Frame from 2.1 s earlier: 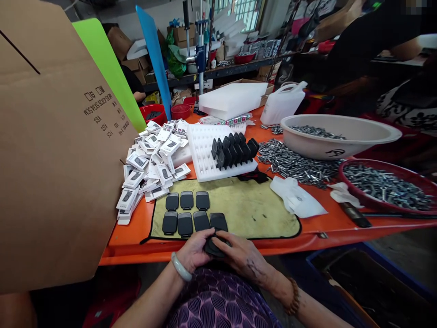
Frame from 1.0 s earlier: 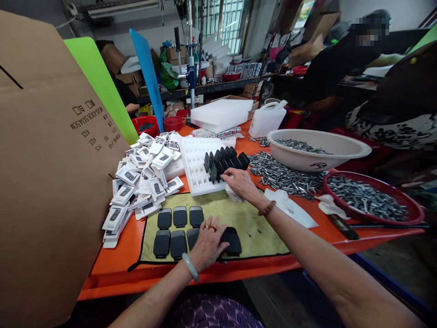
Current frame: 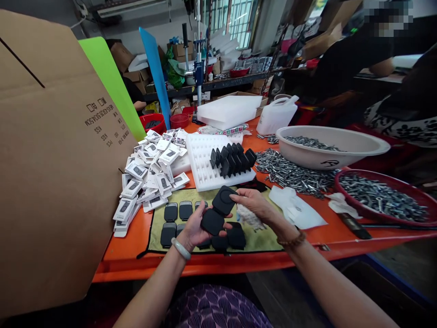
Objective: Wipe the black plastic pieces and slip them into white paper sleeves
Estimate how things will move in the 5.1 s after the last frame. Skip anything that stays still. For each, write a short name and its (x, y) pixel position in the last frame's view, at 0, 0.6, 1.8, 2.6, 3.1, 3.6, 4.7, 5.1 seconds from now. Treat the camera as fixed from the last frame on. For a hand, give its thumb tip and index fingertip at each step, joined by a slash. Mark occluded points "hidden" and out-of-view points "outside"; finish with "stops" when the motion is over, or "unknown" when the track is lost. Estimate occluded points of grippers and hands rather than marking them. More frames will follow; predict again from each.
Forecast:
black plastic piece: (218, 210) (220, 219) (215, 211) stops
black plastic piece: hidden hidden hidden (214, 159) (214, 156) (218, 206) (211, 242) (207, 244)
pale wiping cloth: (249, 217) (243, 226) (231, 228) (224, 188) (234, 197) (248, 211) hidden hidden
left hand: (204, 198)/(224, 207) (215, 224)/(220, 225) (205, 210)/(214, 219) (220, 221)/(220, 209) (208, 197)/(208, 183) (202, 198)/(227, 211) (214, 232)/(215, 234) (210, 235)/(213, 234)
right hand: (231, 193)/(234, 197) (233, 198)/(232, 210) (223, 211)/(219, 210) (218, 171)/(219, 169) (217, 155)/(217, 156) (231, 191)/(236, 197) (220, 247)/(207, 239) (220, 258)/(207, 246)

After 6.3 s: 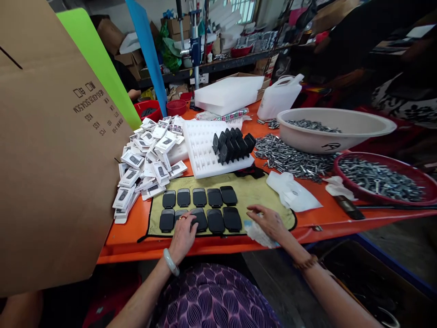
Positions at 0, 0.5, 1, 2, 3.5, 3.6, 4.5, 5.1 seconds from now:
white foam tray: (214, 147) (214, 147) (214, 147) (214, 147) (215, 146) (216, 143) (207, 142) (202, 142)
pale wiping cloth: (260, 235) (251, 253) (247, 253) (282, 180) (279, 159) stops
left hand: (194, 222)/(196, 217) (167, 225)/(165, 218) (201, 238)/(203, 216) (184, 234)/(186, 221) unknown
right hand: (249, 210)/(247, 208) (236, 228)/(239, 217) (232, 229)/(229, 217) (291, 166)/(289, 170) (234, 162)/(234, 165) (235, 161)/(235, 164) (221, 164)/(224, 168) (292, 193)/(290, 192)

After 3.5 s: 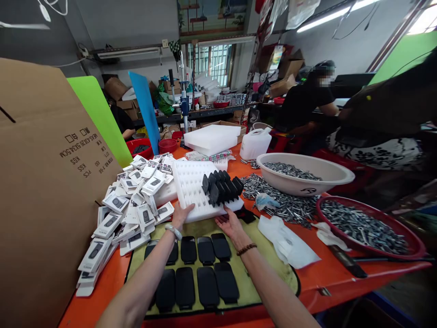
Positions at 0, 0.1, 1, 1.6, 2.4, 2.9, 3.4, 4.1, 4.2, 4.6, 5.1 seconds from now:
white paper sleeve: hidden hidden hidden (276, 233) (271, 266) outside outside outside outside outside outside
white foam tray: (203, 188) (205, 185) (196, 183) (191, 182) stops
right hand: (223, 206)/(223, 210) (223, 205)/(224, 208) (210, 209)/(213, 213) (285, 245)/(283, 243) (272, 273)/(271, 269) (213, 317)/(210, 315) (196, 304)/(203, 306) outside outside (146, 293)/(149, 282) (142, 300)/(147, 277)

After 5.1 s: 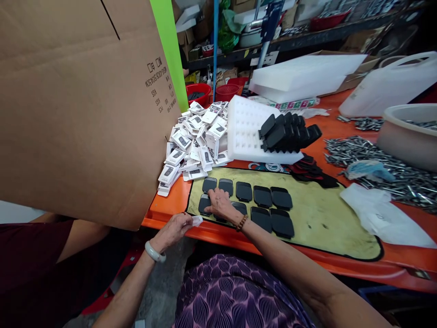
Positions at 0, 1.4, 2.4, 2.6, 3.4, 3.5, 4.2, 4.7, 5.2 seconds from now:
black plastic piece: (205, 206) (241, 212) hidden hidden hidden hidden hidden hidden hidden
white paper sleeve: (196, 221) (238, 235) (209, 211) (207, 209) (199, 202) stops
white paper sleeve: hidden hidden hidden (385, 200) (361, 209) (314, 212) (257, 239) (251, 241) (216, 227)
left hand: (191, 225)/(193, 229) (234, 218)/(227, 220) (204, 193)/(198, 197) unknown
right hand: (206, 210)/(209, 198) (246, 219)/(238, 200) (294, 209)/(288, 212) (380, 216)/(366, 215) (363, 219)/(360, 223) (324, 223)/(320, 226) (253, 211)/(255, 218) (255, 216)/(253, 226) (226, 212)/(228, 205)

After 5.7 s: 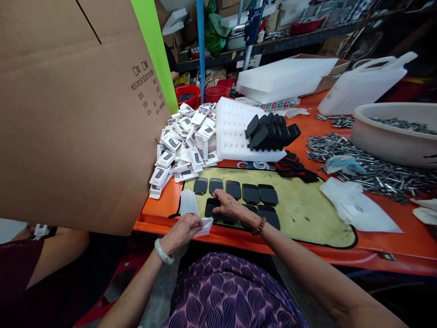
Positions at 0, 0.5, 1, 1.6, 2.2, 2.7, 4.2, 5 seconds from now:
black plastic piece: (213, 208) (222, 209) (229, 207) hidden hidden hidden hidden hidden
white paper sleeve: (204, 226) (217, 225) (231, 228) (234, 224) (212, 211) (210, 205) (211, 201) (211, 201)
white paper sleeve: hidden hidden hidden hidden hidden (355, 198) (242, 233) (223, 227)
left hand: (201, 227)/(203, 231) (215, 225)/(215, 228) (226, 220)/(220, 222) (227, 217)/(222, 220) (212, 204)/(206, 202) (209, 203)/(207, 193) (237, 217)/(234, 223) (225, 230)/(219, 233)
right hand: (215, 209)/(215, 201) (224, 208)/(227, 199) (243, 219)/(246, 213) (243, 217)/(246, 215) (252, 204)/(250, 202) (359, 207)/(356, 209) (243, 224)/(243, 238) (232, 215)/(231, 207)

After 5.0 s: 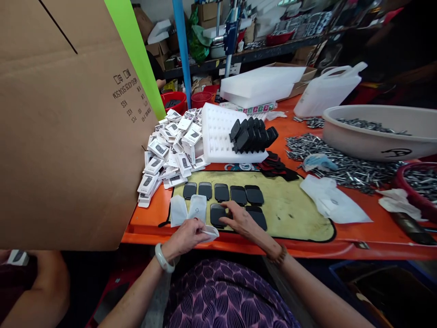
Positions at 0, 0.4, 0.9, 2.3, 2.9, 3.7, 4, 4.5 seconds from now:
black plastic piece: (218, 215) (217, 215) (223, 213) (229, 234) hidden hidden hidden hidden
white paper sleeve: (208, 233) (209, 231) (217, 230) (234, 232) (227, 216) (226, 212) stops
white paper sleeve: hidden hidden hidden hidden hidden (327, 193) (258, 208) (233, 233)
left hand: (212, 236)/(206, 240) (210, 235)/(210, 236) (217, 229)/(216, 232) (223, 213)/(220, 215) (212, 214)/(209, 209) (225, 219)/(221, 215) (247, 217)/(242, 213) (232, 216)/(229, 231)
right hand: (219, 220)/(219, 211) (220, 219)/(218, 208) (225, 213)/(227, 204) (231, 222)/(234, 218) (229, 205)/(227, 203) (337, 203)/(332, 205) (268, 220)/(265, 224) (237, 215)/(238, 220)

